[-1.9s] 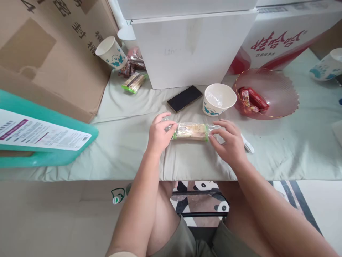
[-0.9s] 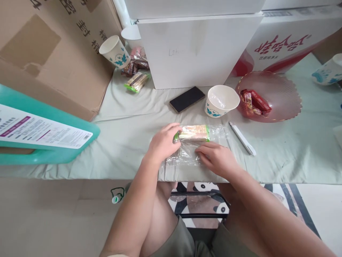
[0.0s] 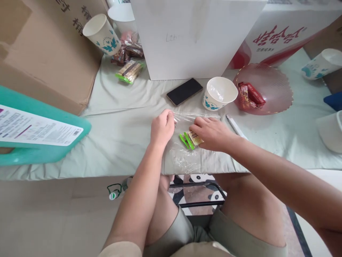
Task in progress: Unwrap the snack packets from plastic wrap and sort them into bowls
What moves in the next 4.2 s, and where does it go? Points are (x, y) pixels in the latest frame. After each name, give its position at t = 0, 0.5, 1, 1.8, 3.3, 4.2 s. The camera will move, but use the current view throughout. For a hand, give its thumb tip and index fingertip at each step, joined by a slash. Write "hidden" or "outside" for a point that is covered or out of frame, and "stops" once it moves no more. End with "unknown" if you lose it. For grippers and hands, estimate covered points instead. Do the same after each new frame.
green-edged cracker packets: (193, 138) (249, 110) (263, 91) stops
clear plastic wrap: (187, 148) (194, 142) (201, 144) (202, 143) (214, 120) (212, 131)
left hand: (171, 113)/(176, 118) (172, 111)/(177, 115) (185, 113)/(189, 117) (182, 115)/(178, 114) (187, 117)/(184, 114) (181, 122)/(178, 124)
right hand: (201, 139)/(192, 132) (236, 121)/(242, 103) (232, 126)/(234, 108) (243, 120)/(237, 125) (247, 122)/(244, 125) (258, 127)/(261, 132)

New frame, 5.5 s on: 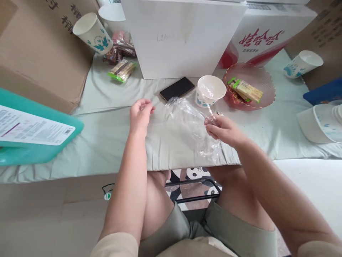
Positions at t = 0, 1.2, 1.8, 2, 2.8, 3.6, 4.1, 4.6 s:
clear plastic wrap: (193, 127) (209, 136) (203, 127) (202, 125) (206, 126) (211, 126) (205, 84) (199, 100)
white paper bowl with teal print: (210, 91) (210, 91) (210, 91) (210, 91) (210, 91) (210, 91) (210, 91) (203, 100)
left hand: (158, 105)/(157, 103) (199, 127)/(199, 115) (197, 122)/(192, 112) (199, 121)/(195, 110) (193, 114)/(189, 121) (209, 126)/(212, 119) (201, 111)/(201, 108) (193, 107)/(191, 107)
right hand: (204, 128)/(204, 127) (216, 123)/(214, 128) (213, 123)/(215, 113) (211, 123)/(211, 120) (224, 121)/(218, 129) (211, 128)/(214, 119) (211, 82)/(209, 74) (198, 104)/(200, 104)

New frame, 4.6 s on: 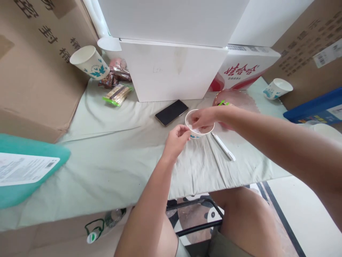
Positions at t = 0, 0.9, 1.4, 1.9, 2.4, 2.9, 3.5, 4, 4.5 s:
clear plastic wrap: (196, 124) (196, 126) (197, 135) (207, 131) stops
green-edged cracker packets: (118, 95) (118, 95) (118, 95) (118, 95) (122, 109) (177, 158) (183, 161) (189, 157) (192, 150)
clear plastic wrap: (118, 95) (118, 95) (118, 95) (118, 95) (122, 109) (177, 158) (183, 161) (189, 157) (193, 152)
white paper bowl with teal print: (199, 124) (201, 125) (201, 133) (205, 127) stops
left hand: (191, 133)/(189, 133) (191, 134)/(188, 144) (192, 135)/(188, 146) (155, 126)/(153, 138) (118, 128)/(119, 143) (168, 143)/(168, 143) (182, 155)/(183, 149) (195, 152)/(184, 136) (192, 150)/(199, 148)
right hand: (195, 127)/(196, 127) (203, 127)/(199, 126) (194, 139)/(196, 141) (154, 112)/(153, 109) (124, 126)/(118, 120) (185, 179)/(182, 175) (194, 179)/(187, 175) (197, 176)/(192, 164) (214, 192)/(216, 189)

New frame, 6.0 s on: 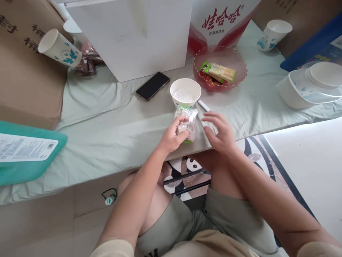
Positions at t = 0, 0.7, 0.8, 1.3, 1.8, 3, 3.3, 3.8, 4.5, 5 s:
clear plastic wrap: (187, 123) (190, 120) (191, 119) (186, 117) (183, 119) (178, 128) (178, 129) (167, 125) stops
white utility knife: (205, 107) (217, 137) (211, 136) (192, 130) (223, 137) (216, 115) (214, 115) stops
left hand: (188, 132)/(189, 121) (190, 127)/(186, 118) (191, 127)/(186, 120) (187, 128)/(181, 121) (184, 127)/(179, 119) (151, 120)/(151, 119) (162, 125)/(164, 121) (158, 106)/(160, 110) (153, 111)/(153, 113) (152, 111)/(153, 114)
right hand: (205, 126)/(199, 119) (217, 140)/(213, 145) (214, 140)/(206, 144) (191, 137)/(192, 144) (222, 144)/(218, 147) (228, 120)/(220, 117) (207, 126)/(204, 121) (191, 121)/(186, 112) (192, 125)/(191, 122) (197, 119)/(195, 121)

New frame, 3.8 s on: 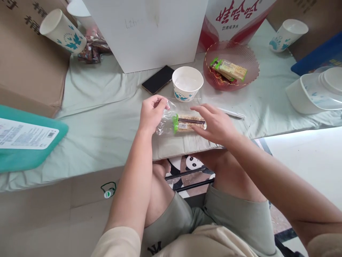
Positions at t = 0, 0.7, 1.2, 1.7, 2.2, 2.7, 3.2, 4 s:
green-edged cracker packets: (190, 124) (188, 124) (188, 120) (185, 122) (182, 123) (184, 114) (197, 111) (226, 71)
clear plastic wrap: (174, 121) (173, 119) (174, 118) (182, 131) (184, 139) (176, 133) (183, 132) (186, 129)
left hand: (166, 101)/(168, 105) (160, 105)/(160, 108) (159, 105)/(160, 109) (156, 105)/(158, 109) (166, 122)/(160, 127) (160, 109)/(157, 113) (163, 111)/(162, 111) (161, 108)/(158, 110)
right hand: (200, 118)/(195, 108) (198, 122)/(197, 120) (206, 116)/(204, 118) (208, 156)/(202, 151) (185, 133)/(176, 113) (189, 126)/(183, 105) (192, 117)/(189, 107) (218, 100)/(222, 87)

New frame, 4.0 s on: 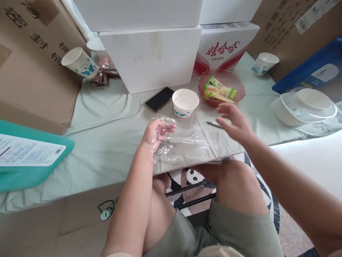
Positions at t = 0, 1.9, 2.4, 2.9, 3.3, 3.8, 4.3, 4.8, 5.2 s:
clear plastic wrap: (187, 143) (194, 145) (192, 141) (192, 144) (194, 142) (195, 136) (171, 149) (187, 135) (190, 139)
left hand: (165, 125)/(162, 127) (169, 126)/(165, 126) (167, 121)/(162, 120) (167, 128)/(163, 129) (165, 129)/(163, 128) (164, 126)/(160, 120) (151, 134)/(150, 122) (159, 113)/(170, 124) (186, 141)/(181, 136)
right hand: (214, 117)/(216, 107) (221, 128)/(219, 128) (221, 131)/(223, 129) unknown

